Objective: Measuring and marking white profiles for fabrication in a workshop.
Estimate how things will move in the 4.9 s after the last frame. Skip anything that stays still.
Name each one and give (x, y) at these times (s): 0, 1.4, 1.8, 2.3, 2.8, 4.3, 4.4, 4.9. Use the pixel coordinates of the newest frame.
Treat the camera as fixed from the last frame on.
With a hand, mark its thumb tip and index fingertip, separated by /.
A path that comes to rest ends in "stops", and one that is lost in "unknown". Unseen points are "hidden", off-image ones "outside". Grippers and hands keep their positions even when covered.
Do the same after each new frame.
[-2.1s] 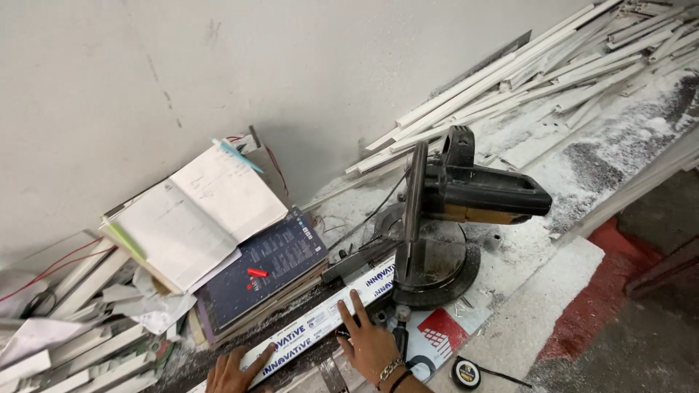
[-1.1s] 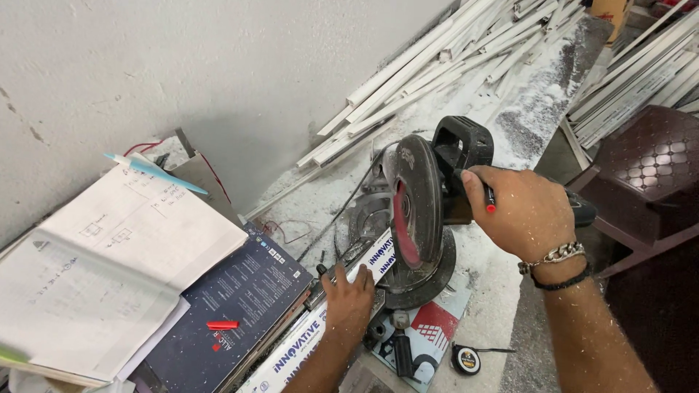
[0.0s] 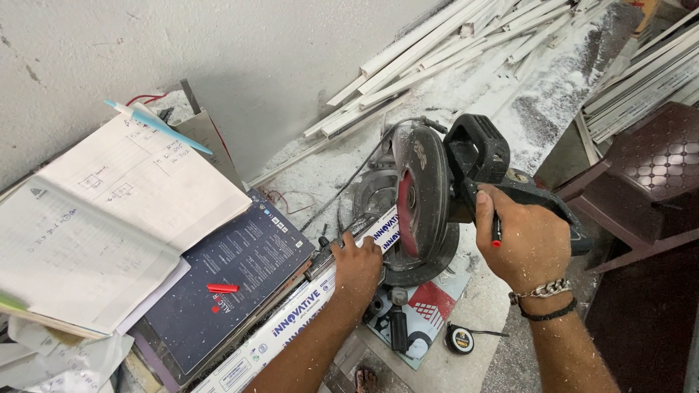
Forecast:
white uPVC profile with blue lettering: (286, 330) (261, 348) (259, 351) (252, 356) (246, 359) (240, 366) (237, 367) (228, 375)
miter saw head with black handle and red blade: (457, 188) (454, 186) (453, 181) (453, 182) (454, 184) (452, 197) (451, 199) (447, 204)
black marker with red end: (496, 229) (496, 221) (494, 226) (491, 227) (490, 231) (477, 259) (475, 263) (465, 279)
right hand: (482, 196)/(482, 188) (481, 186)/(479, 183) (479, 189)/(476, 186) (476, 192)/(474, 188) (477, 195)/(475, 191) (468, 219)/(467, 210) (467, 223)/(467, 214) (457, 240)/(458, 228)

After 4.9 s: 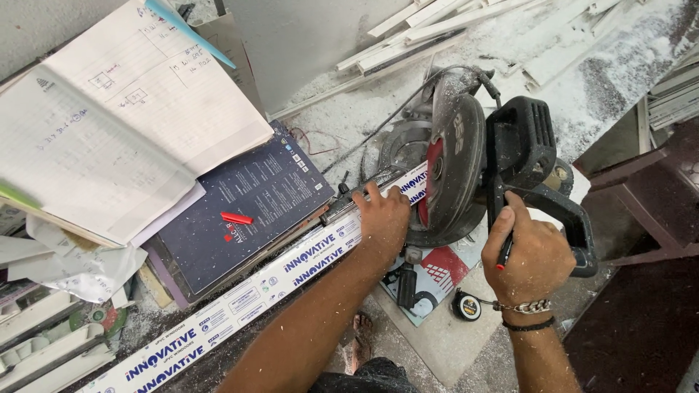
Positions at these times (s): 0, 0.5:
miter saw head with black handle and red blade: (491, 169) (547, 127)
black marker with red end: (505, 252) (614, 161)
left hand: (391, 225)/(395, 206) (375, 243)/(369, 223)
right hand: (506, 209)/(507, 196) (617, 118)/(611, 117)

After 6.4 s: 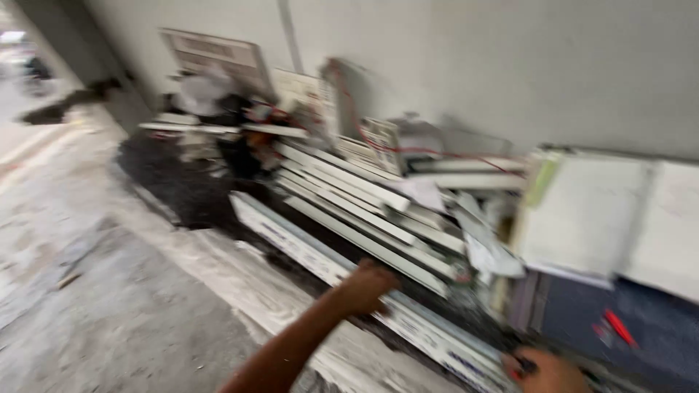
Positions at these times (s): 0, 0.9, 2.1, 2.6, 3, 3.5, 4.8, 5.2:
white uPVC profile with blue lettering: (377, 300) (367, 303) (413, 315) (472, 353) outside (594, 387) (560, 370) (558, 362)
black marker with red end: (521, 367) outside outside outside outside hidden outside outside
left hand: (384, 322)/(395, 294) (330, 279)/(343, 258) (418, 331)/(417, 318) (466, 381)/(503, 366) outside outside outside outside
right hand: (503, 358)/(512, 364) outside outside outside outside unknown

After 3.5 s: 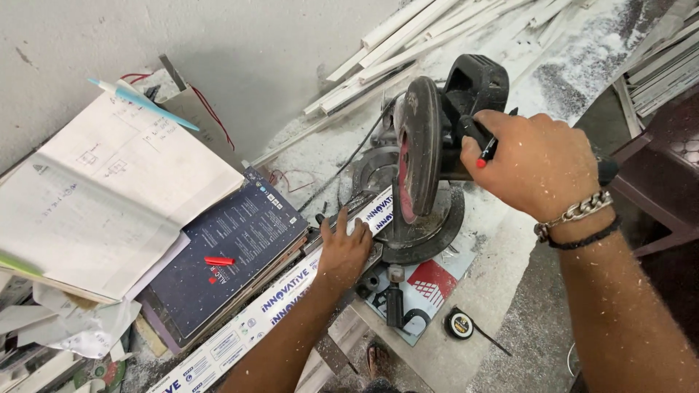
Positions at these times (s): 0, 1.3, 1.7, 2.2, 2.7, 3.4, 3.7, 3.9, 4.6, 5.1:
white uPVC profile with blue lettering: (251, 325) (234, 340) (228, 339) (222, 348) (221, 352) (199, 370) (194, 374) (194, 373) (187, 376) (187, 378)
miter saw head with black handle and red blade: (450, 136) (457, 149) (456, 150) (457, 149) (456, 152) (459, 153) (458, 154) (457, 156) (452, 167) (447, 174)
black marker with red end: (494, 142) (479, 191) (476, 196) (477, 191) (475, 196) (477, 205) (474, 208) (471, 212) (461, 234) (453, 246)
right hand: (465, 140)/(485, 117) (457, 169)/(465, 151) (454, 173)/(463, 154) (455, 171)/(464, 152) (455, 173)/(465, 157) (458, 182)/(467, 166) (456, 184)/(464, 169) (455, 186)/(462, 173) (446, 206)/(455, 190) (439, 216)/(447, 197)

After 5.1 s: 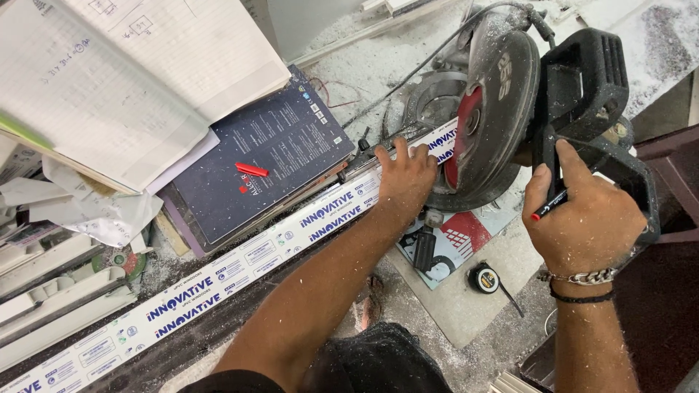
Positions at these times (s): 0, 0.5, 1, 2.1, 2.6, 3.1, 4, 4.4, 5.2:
white uPVC profile with blue lettering: (213, 284) (215, 277) (237, 280) (130, 356) (130, 356) (130, 356) outside outside outside
miter saw head with black handle and red blade: (535, 118) (579, 89) (546, 49) stops
black marker with red end: (550, 205) (519, 262) (501, 293) hidden hidden hidden (334, 227) (336, 229) (353, 253)
black and silver tape measure: (484, 278) (484, 278) (490, 280) hidden hidden hidden (341, 229) (342, 231) (351, 261)
left hand: (419, 179)/(423, 158) (412, 181)/(418, 160) (276, 290)/(240, 263) outside outside outside outside outside (145, 372)/(129, 367)
right hand: (543, 167)/(562, 145) (600, 120)/(626, 96) (475, 285)/(499, 263) (281, 199)/(282, 194) (253, 197)/(260, 190) (264, 211)/(275, 202) (314, 246)/(322, 242) (316, 245)/(328, 241) (326, 277)/(339, 262)

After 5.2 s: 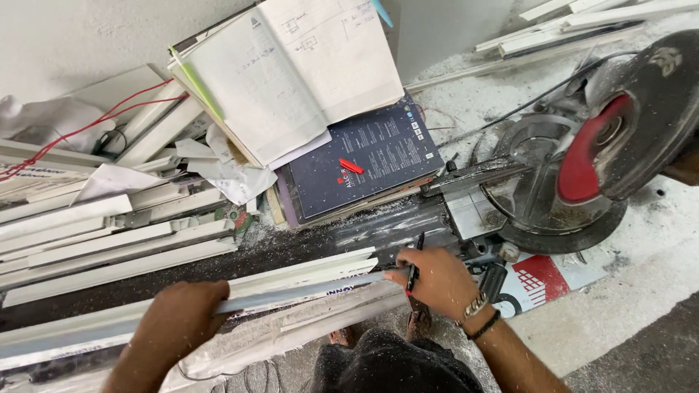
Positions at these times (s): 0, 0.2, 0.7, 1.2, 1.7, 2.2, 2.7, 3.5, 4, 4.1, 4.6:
white uPVC profile with blue lettering: (164, 313) (185, 311) (208, 300) (198, 308) (187, 310) (188, 308) (186, 308) (332, 271) (348, 271) (352, 271) (358, 269)
black marker with red end: (415, 265) (457, 310) (577, 322) (407, 275) (376, 274) (378, 273) (377, 270) (420, 272) (450, 274) (463, 264) (465, 276)
black and silver tape measure: (411, 274) (445, 314) (558, 312) (557, 328) stops
left hand: (228, 313)/(217, 305) (277, 319)/(266, 304) (293, 305)/(275, 278) (329, 288)/(313, 263) (311, 283)/(308, 266) (311, 284)/(308, 265) (310, 283)/(308, 265) (223, 290)/(223, 268) (325, 296)/(309, 271) (327, 294)/(309, 272) (321, 292)/(312, 271)
right hand: (387, 279)/(400, 270) (425, 314)/(439, 297) (543, 309)/(572, 304) (394, 266)/(391, 249) (356, 264)/(355, 260) (357, 263)/(356, 260) (359, 261)/(358, 260) (410, 270)/(400, 250) (437, 260)/(434, 245) (443, 254)/(442, 244) (444, 263)/(442, 260)

